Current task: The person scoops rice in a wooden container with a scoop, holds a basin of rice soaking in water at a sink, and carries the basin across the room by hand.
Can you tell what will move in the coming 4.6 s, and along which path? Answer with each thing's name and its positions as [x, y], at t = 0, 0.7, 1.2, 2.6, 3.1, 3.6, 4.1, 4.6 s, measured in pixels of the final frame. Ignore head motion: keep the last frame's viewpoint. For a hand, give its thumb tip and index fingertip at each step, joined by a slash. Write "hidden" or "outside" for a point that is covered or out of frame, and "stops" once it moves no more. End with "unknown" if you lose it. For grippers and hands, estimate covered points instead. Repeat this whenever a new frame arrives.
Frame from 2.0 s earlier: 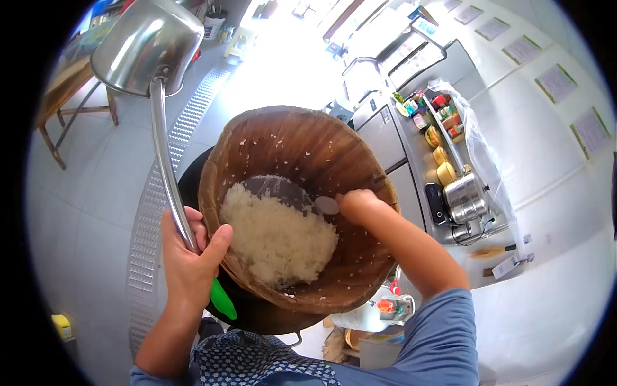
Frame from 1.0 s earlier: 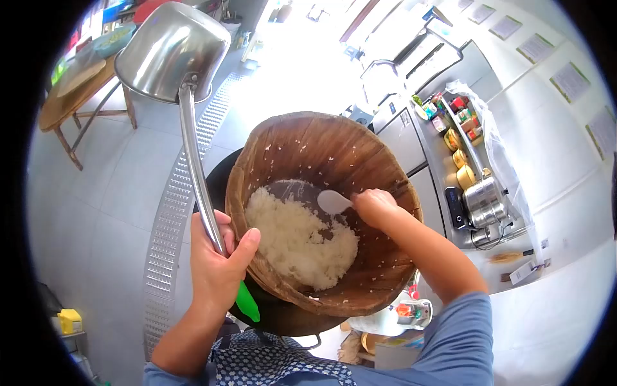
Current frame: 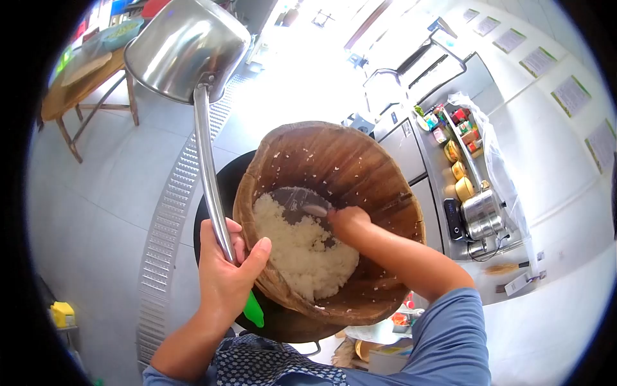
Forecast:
wooden rice steamer bucket: [330, 222] [340, 225] [347, 225] hidden hidden [342, 228] stops
steel ladle with green handle tip: [201, 92] [207, 91] [217, 90] hidden hidden [209, 99] stops
white plastic rice paddle: [319, 211] hidden hidden [342, 231] [350, 232] [353, 218] [328, 208] [300, 224]
right hand: [337, 224]/[335, 218] [302, 222]/[295, 215] [306, 258]/[293, 250] [364, 230]/[358, 234] [375, 230]/[368, 232] [374, 220]/[376, 220] [359, 213]/[353, 213] [327, 224]/[323, 221]

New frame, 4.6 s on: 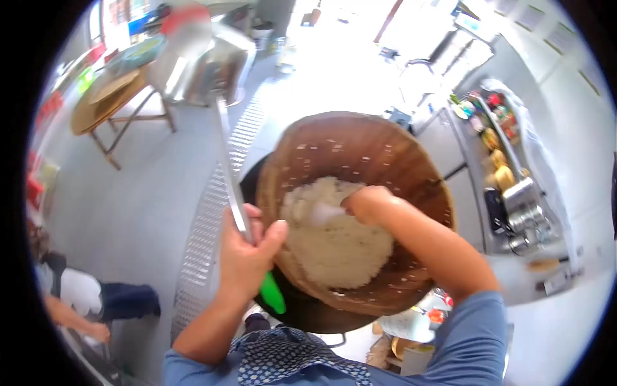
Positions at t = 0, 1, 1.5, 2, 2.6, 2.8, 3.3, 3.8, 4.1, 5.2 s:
steel ladle with green handle tip: [219, 98] [226, 98] [227, 98] [221, 98] [220, 96] [221, 96] [219, 98] [245, 74] [296, 91] [325, 92]
white plastic rice paddle: [328, 212] [376, 246] [352, 232] [322, 231] [362, 212] [347, 191] [378, 202] [439, 199] [446, 195] [441, 190]
left hand: [281, 225]/[257, 217] [282, 225]/[258, 214] [282, 223]/[259, 214] [282, 227]/[258, 216] [281, 229]/[258, 219] [280, 227]/[257, 217] [279, 226]/[258, 214] [281, 180]/[255, 171] [286, 180]/[263, 167] [285, 175]/[263, 149]
right hand: [354, 212]/[351, 209] [400, 240]/[397, 241] [380, 229]/[374, 231] [347, 225]/[341, 224] [383, 214]/[383, 212] [370, 193]/[370, 192] [401, 203]/[401, 202] [452, 230]/[457, 226] [456, 233]/[457, 231] [452, 229]/[448, 225]

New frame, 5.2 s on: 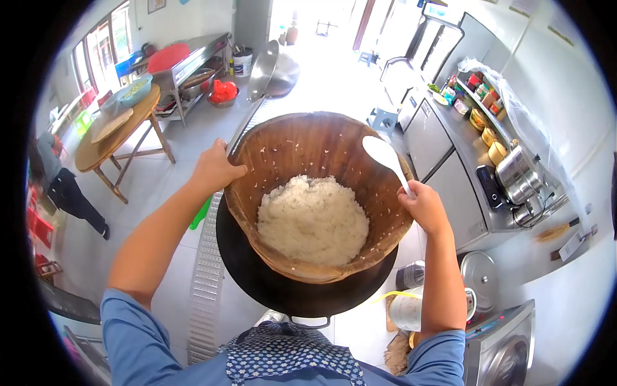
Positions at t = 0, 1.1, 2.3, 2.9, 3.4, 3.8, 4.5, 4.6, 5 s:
wooden rice steamer bucket: [319, 197] [317, 197] [305, 201] [305, 201] [305, 201] [305, 201] hidden hidden hidden
steel ladle with green handle tip: [261, 99] [264, 106] [127, 148] [135, 198] [73, 230] hidden hidden hidden hidden
white plastic rice paddle: [389, 160] [409, 158] [336, 225] hidden hidden hidden hidden hidden hidden
left hand: [241, 168]/[224, 152] [235, 164]/[221, 158] [127, 251]/[138, 251] [160, 300]/[169, 299] [150, 332]/[153, 323] [109, 361]/[108, 351] outside outside unknown
right hand: [408, 196]/[405, 193] [405, 193]/[409, 184] [352, 232]/[358, 227] [349, 236]/[350, 231] [245, 359]/[234, 336] [148, 336]/[143, 332] [128, 294]/[105, 282] [131, 295]/[112, 285] outside

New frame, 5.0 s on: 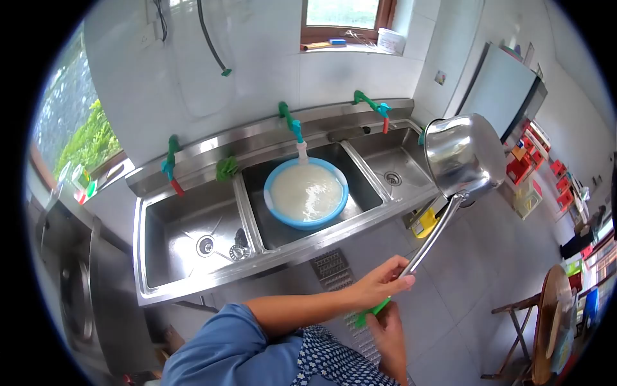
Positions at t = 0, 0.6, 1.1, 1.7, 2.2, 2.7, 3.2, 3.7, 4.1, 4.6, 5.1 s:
steel ladle with green handle tip: [457, 198] [455, 129] [447, 141] [424, 129] [424, 130] [422, 130] [423, 132] [418, 134] stops
left hand: [410, 280]/[413, 273] [292, 220]/[291, 229] [289, 224]/[291, 228] [290, 222]/[291, 228] stops
right hand: [369, 313]/[379, 298] [406, 197]/[410, 199] [413, 202]/[417, 204] [403, 193]/[407, 194] stops

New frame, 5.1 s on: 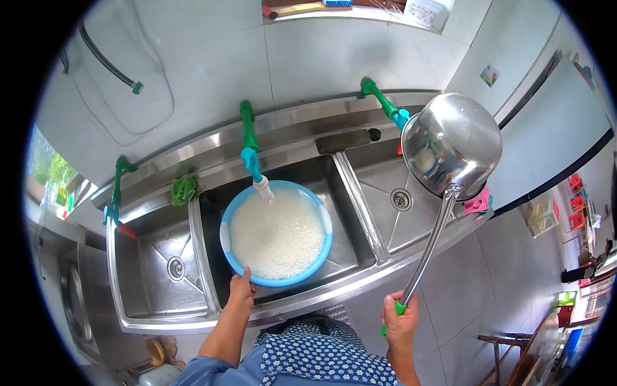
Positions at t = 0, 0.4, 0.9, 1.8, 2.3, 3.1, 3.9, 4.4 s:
steel ladle with green handle tip: [450, 194] [451, 195] [448, 192] [440, 190] [440, 190] [507, 238] [420, 339] [419, 335]
blue plastic basin of soaking rice: [276, 234] [276, 233] [271, 244] stops
left hand: [247, 267]/[248, 274] [247, 267]/[248, 275] [238, 276]/[240, 282] [233, 272]/[234, 278] stops
right hand: [388, 298]/[394, 298] [389, 298]/[396, 298] [388, 295]/[394, 295] [385, 295]/[391, 294] [385, 296]/[391, 295] [430, 289]/[432, 295] [391, 347]/[386, 353] [388, 347]/[386, 351]

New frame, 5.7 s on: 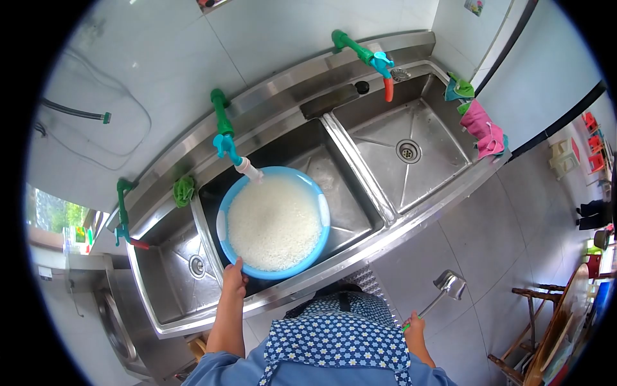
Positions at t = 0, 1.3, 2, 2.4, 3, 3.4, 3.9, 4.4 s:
steel ladle with green handle tip: [443, 291] [439, 287] [437, 284] [435, 285] [430, 284] [428, 283] [426, 283] [419, 287]
right hand: [412, 311]/[414, 315] [409, 310]/[412, 313] [407, 308]/[414, 312] [405, 308]/[411, 311] [402, 310]/[410, 312] [400, 310]/[405, 312] [399, 310]/[404, 313] [397, 314]/[400, 317]

